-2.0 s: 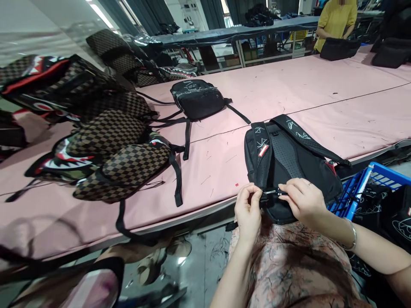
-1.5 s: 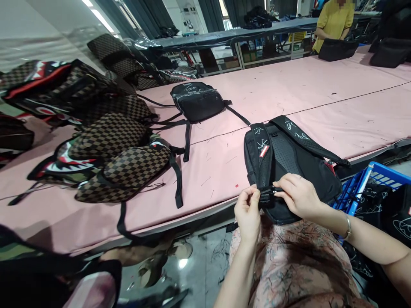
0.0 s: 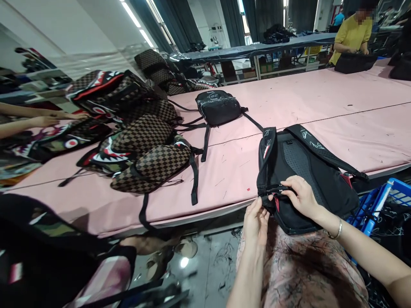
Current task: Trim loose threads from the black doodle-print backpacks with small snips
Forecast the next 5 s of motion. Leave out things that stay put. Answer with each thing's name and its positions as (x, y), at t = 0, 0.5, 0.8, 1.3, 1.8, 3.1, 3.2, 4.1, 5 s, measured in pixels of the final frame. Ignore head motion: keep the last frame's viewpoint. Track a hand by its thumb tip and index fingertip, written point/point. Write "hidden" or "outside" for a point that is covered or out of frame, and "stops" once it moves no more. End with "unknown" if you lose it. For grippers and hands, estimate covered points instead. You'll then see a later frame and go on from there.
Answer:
left hand: (263, 198)/(264, 197) (266, 199)/(266, 196) (266, 198)/(267, 195) (273, 204)/(266, 200) (268, 202)/(264, 197) (270, 189)/(270, 179) (275, 189)/(278, 179) (261, 184)/(260, 188) (253, 173)/(255, 179)
right hand: (284, 190)/(281, 186) (280, 192)/(277, 188) (281, 189)/(279, 189) (267, 190)/(272, 195) (280, 194)/(278, 190) (269, 191)/(277, 191) (270, 190)/(277, 191) (283, 193)/(280, 193) (284, 187)/(281, 187)

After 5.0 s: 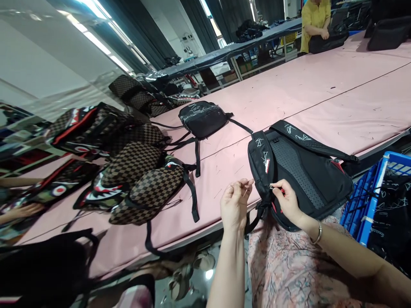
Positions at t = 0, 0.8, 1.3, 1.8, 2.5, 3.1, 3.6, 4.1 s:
small red-handled thread snips: (275, 193) (283, 199) (279, 207) (281, 210) (283, 212) (294, 203) (286, 205) (286, 204)
left hand: (237, 182)/(241, 187) (265, 192)/(264, 187) (262, 192)/(257, 183) (265, 205)/(268, 197) (262, 200)/(265, 201) (269, 207)/(267, 210) (271, 210)/(270, 206) (272, 209)/(270, 205)
right hand: (274, 187)/(272, 188) (272, 192)/(270, 192) (265, 202)/(271, 204) (267, 208)/(273, 209) (269, 209)/(272, 209) (286, 197)/(283, 194) (288, 206)/(285, 206) (288, 205)/(285, 205)

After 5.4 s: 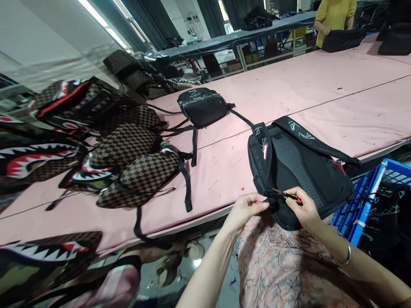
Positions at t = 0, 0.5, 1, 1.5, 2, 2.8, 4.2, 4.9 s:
black doodle-print backpack: (297, 169) (299, 172) (299, 170) (299, 170) (299, 172) (285, 185) hidden hidden
small red-handled thread snips: (286, 196) (280, 204) (280, 202) (282, 199) (295, 206) (276, 213) hidden hidden
left hand: (271, 206)/(270, 205) (259, 185)/(262, 201) (256, 181)/(268, 199) (257, 180)/(269, 199) (274, 198)/(271, 201) (258, 205)/(260, 200) unknown
right hand: (287, 199)/(284, 197) (288, 206)/(282, 204) (284, 207)/(281, 201) (285, 204)/(284, 196) (288, 193)/(285, 192) (260, 196)/(276, 198) unknown

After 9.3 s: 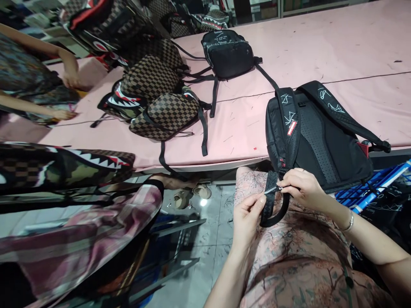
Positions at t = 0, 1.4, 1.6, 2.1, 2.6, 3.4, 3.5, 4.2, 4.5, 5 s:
black doodle-print backpack: (315, 139) (275, 147) (269, 149) (267, 149) (267, 148) (273, 147) (274, 147) (271, 147) (272, 147) (269, 149)
small red-handled thread snips: (276, 188) (315, 179) (309, 182) (299, 176) (296, 172) (305, 172) (305, 172) (300, 187) (287, 196) (307, 171)
left hand: (267, 198)/(269, 197) (276, 185)/(275, 171) (285, 176)/(278, 164) (279, 172)/(280, 173) (278, 171)/(279, 174) (270, 166)/(280, 170) (270, 165)/(280, 170) (277, 159)/(277, 163) (288, 160)/(276, 167) (270, 156)/(268, 161)
right hand: (283, 187)/(278, 188) (298, 180)/(297, 173) (292, 182)/(291, 176) (293, 181)/(291, 173) (302, 173)/(297, 168) (310, 170)/(304, 168) (309, 171)/(303, 168) (292, 187)/(292, 174) (291, 180)/(292, 187) (305, 177)/(302, 169)

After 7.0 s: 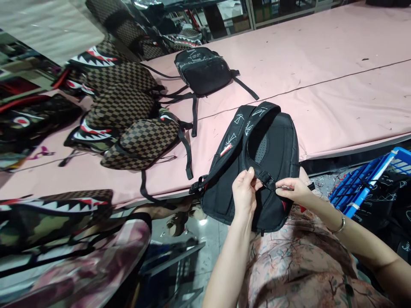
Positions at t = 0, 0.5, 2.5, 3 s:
black doodle-print backpack: (253, 168) (245, 168) hidden (240, 172)
small red-handled thread snips: (284, 188) (281, 186) hidden (297, 187)
left hand: (256, 168)/(254, 177) (252, 174)/(247, 172) unknown
right hand: (276, 191)/(274, 189) (267, 192)/(272, 187) unknown

